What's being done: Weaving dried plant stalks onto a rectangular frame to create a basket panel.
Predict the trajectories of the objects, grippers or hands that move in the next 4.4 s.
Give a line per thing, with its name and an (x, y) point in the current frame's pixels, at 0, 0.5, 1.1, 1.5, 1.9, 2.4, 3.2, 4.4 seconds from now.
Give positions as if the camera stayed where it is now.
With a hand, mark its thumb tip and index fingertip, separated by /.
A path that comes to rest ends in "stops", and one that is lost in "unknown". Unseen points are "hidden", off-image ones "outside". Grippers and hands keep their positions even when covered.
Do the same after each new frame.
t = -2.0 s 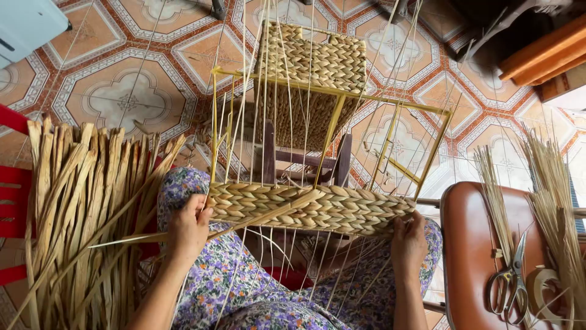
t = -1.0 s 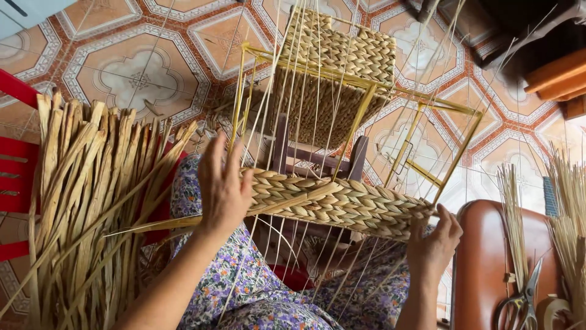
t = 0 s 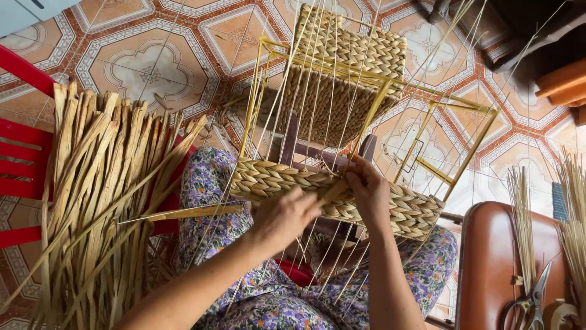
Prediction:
yellow metal basket frame with woven panel: (341, 185) (343, 188) (341, 186) (341, 187) (349, 187) (350, 186) (346, 187) (353, 182)
long dried plant stalk: hidden hidden (130, 198) (119, 166) (206, 167) (225, 197) (220, 197) (206, 188)
dried plant stalk: (325, 197) (312, 207) (273, 229) (272, 225) (267, 229) hidden hidden hidden
left hand: (317, 218)/(311, 211) (310, 169)/(306, 171) (166, 168)/(160, 164) (174, 130)/(167, 119) (300, 182)/(306, 178) (356, 179)/(359, 167) (338, 166)/(334, 167) (336, 162)/(329, 150)
right hand: (351, 175)/(353, 156) (352, 173)/(355, 154) (352, 174)/(354, 157) (365, 173)/(366, 157) (352, 202)/(353, 188) (363, 175)/(360, 164) (358, 174)/(358, 166) (341, 172)/(343, 163)

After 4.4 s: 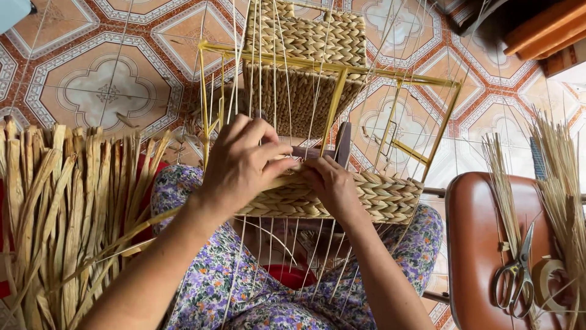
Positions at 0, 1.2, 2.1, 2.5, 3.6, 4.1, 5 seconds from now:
long dried plant stalk: (160, 218) (176, 232) (199, 119) (184, 129) (150, 149) (177, 174) (170, 174)
dried plant stalk: hidden hidden (179, 212) (160, 220) (142, 172) (290, 71) (295, 71)
left hand: (292, 168)/(284, 156) (292, 185)/(295, 166) (286, 158)/(286, 150) (267, 144)/(272, 116) (248, 161)/(253, 158) (277, 149)/(275, 146) (275, 155)/(277, 149)
right hand: (305, 173)/(306, 164) (310, 164)/(311, 160) (299, 165)/(299, 158) (295, 161)/(294, 165) (276, 175)/(277, 158) (291, 160)/(290, 157) (291, 157)/(289, 155)

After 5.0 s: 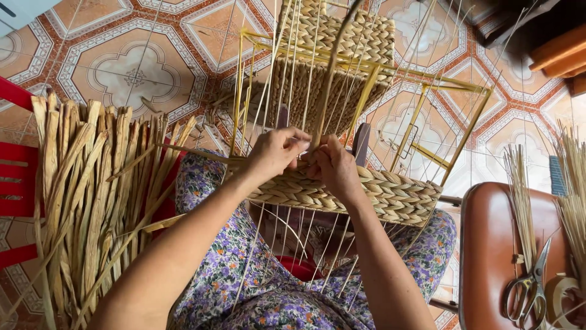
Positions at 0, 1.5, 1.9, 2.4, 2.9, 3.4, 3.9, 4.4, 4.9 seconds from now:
long dried plant stalk: (200, 154) (203, 129) (202, 111) (197, 87) (164, 117) (194, 129) (189, 126) (184, 157) (174, 143)
dried plant stalk: (331, 64) (190, 149) (175, 197) (177, 198) (246, 148) (314, 97) (285, 114) (252, 133) (213, 155)
left hand: (302, 145)/(304, 140) (280, 154)/(277, 157) (266, 107)/(282, 92) (269, 153)/(266, 142) (253, 150)/(255, 143) (288, 134)/(282, 134) (253, 169)/(265, 144) (241, 168)/(249, 161) (160, 147)/(156, 136)
right hand: (318, 150)/(316, 147) (297, 150)/(299, 145) (295, 147)/(296, 145) (291, 145)/(294, 144) (277, 160)/(276, 150) (287, 145)/(291, 145) (280, 151)/(274, 143) (280, 145)/(282, 141) (264, 159)/(261, 150)

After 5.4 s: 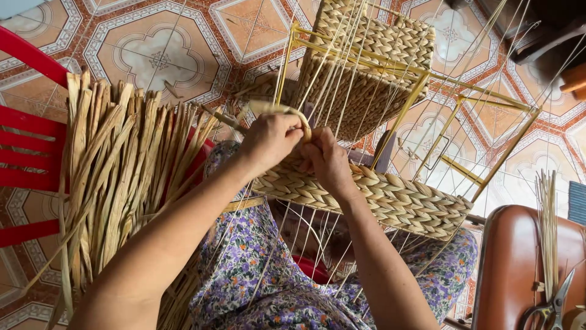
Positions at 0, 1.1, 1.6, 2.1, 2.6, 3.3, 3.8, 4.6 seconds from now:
long dried plant stalk: (270, 108) (170, 124) (168, 148) (179, 157) (170, 176) (161, 140) (240, 54) (241, 53)
dried plant stalk: (229, 122) (261, 159) (269, 147) (314, 96) (258, 146) (254, 156) (252, 163) (247, 174)
left hand: (299, 134)/(298, 138) (259, 142)/(256, 138) (255, 144)/(266, 135) (293, 133)/(290, 137) (250, 145)/(248, 148) (252, 144)/(251, 140) (264, 144)/(272, 146) (263, 136)/(271, 132)
right hand: (307, 145)/(309, 142) (296, 143)/(297, 140) (283, 153)/(284, 141) (298, 140)/(297, 138) (282, 143)/(285, 139) (271, 150)/(269, 143) (287, 136)/(295, 126) (285, 132)/(292, 128)

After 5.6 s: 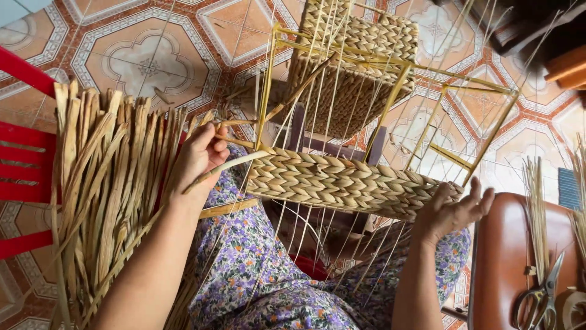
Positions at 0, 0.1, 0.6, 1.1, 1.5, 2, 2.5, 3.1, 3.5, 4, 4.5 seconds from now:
yellow metal basket frame with woven panel: (355, 172) (353, 172) (342, 173) (345, 170) (350, 178) (352, 178) (357, 174) (357, 175) (361, 162) (354, 162) (359, 162)
long dried plant stalk: (279, 107) (283, 104) (186, 133) (171, 117) (177, 172) (201, 176) (187, 179) (186, 163) (187, 150) (186, 142) (194, 129)
dried plant stalk: (224, 166) (228, 168) (214, 157) (233, 158) (243, 170) (253, 173) (253, 169) (238, 162) stops
left hand: (210, 125)/(215, 128) (218, 123)/(223, 136) (156, 114)/(163, 111) (237, 136)/(240, 140) (241, 150)/(244, 152) (243, 155)/(246, 159) (247, 146)/(247, 149) (236, 142)/(235, 141) (229, 130)/(229, 130) (235, 133)/(238, 133) (250, 146)/(240, 143)
right hand: (448, 182)/(478, 180) (447, 188)/(467, 186) (424, 204)/(443, 201) (429, 205)/(440, 203) (432, 216)/(443, 215) (436, 211)/(446, 218) (443, 207)/(461, 196) (442, 205)/(451, 202) (312, 135)/(306, 123) (256, 112)/(268, 118) (233, 128)/(244, 130)

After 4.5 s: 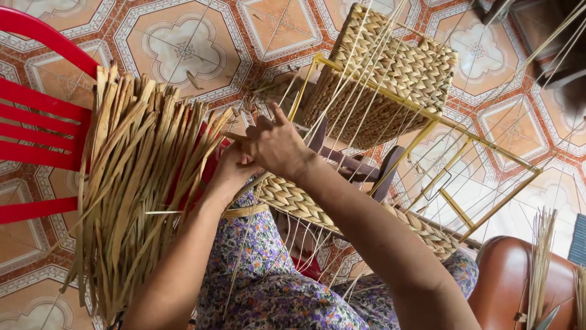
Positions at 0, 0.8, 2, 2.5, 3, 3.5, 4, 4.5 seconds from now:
long dried plant stalk: (218, 142) (176, 149) (306, 248) (369, 256) (362, 202) (391, 177) (326, 198) (325, 190)
dried plant stalk: (253, 190) (253, 190) hidden hidden (282, 181) (302, 158) (329, 128) (318, 129)
left hand: (267, 164)/(259, 159) (199, 139)/(213, 136) (275, 157)/(280, 156) (268, 162)/(269, 146) (285, 160)/(287, 156) (290, 158)/(291, 159) (300, 155)/(305, 154) (295, 160)/(298, 160)
right hand: (254, 150)/(264, 152) (261, 147)/(262, 149) (310, 177)/(297, 163) (303, 161)/(302, 156) (290, 207)/(280, 197) (325, 169)/(319, 172) (319, 195)/(328, 179) (308, 190)/(311, 174)

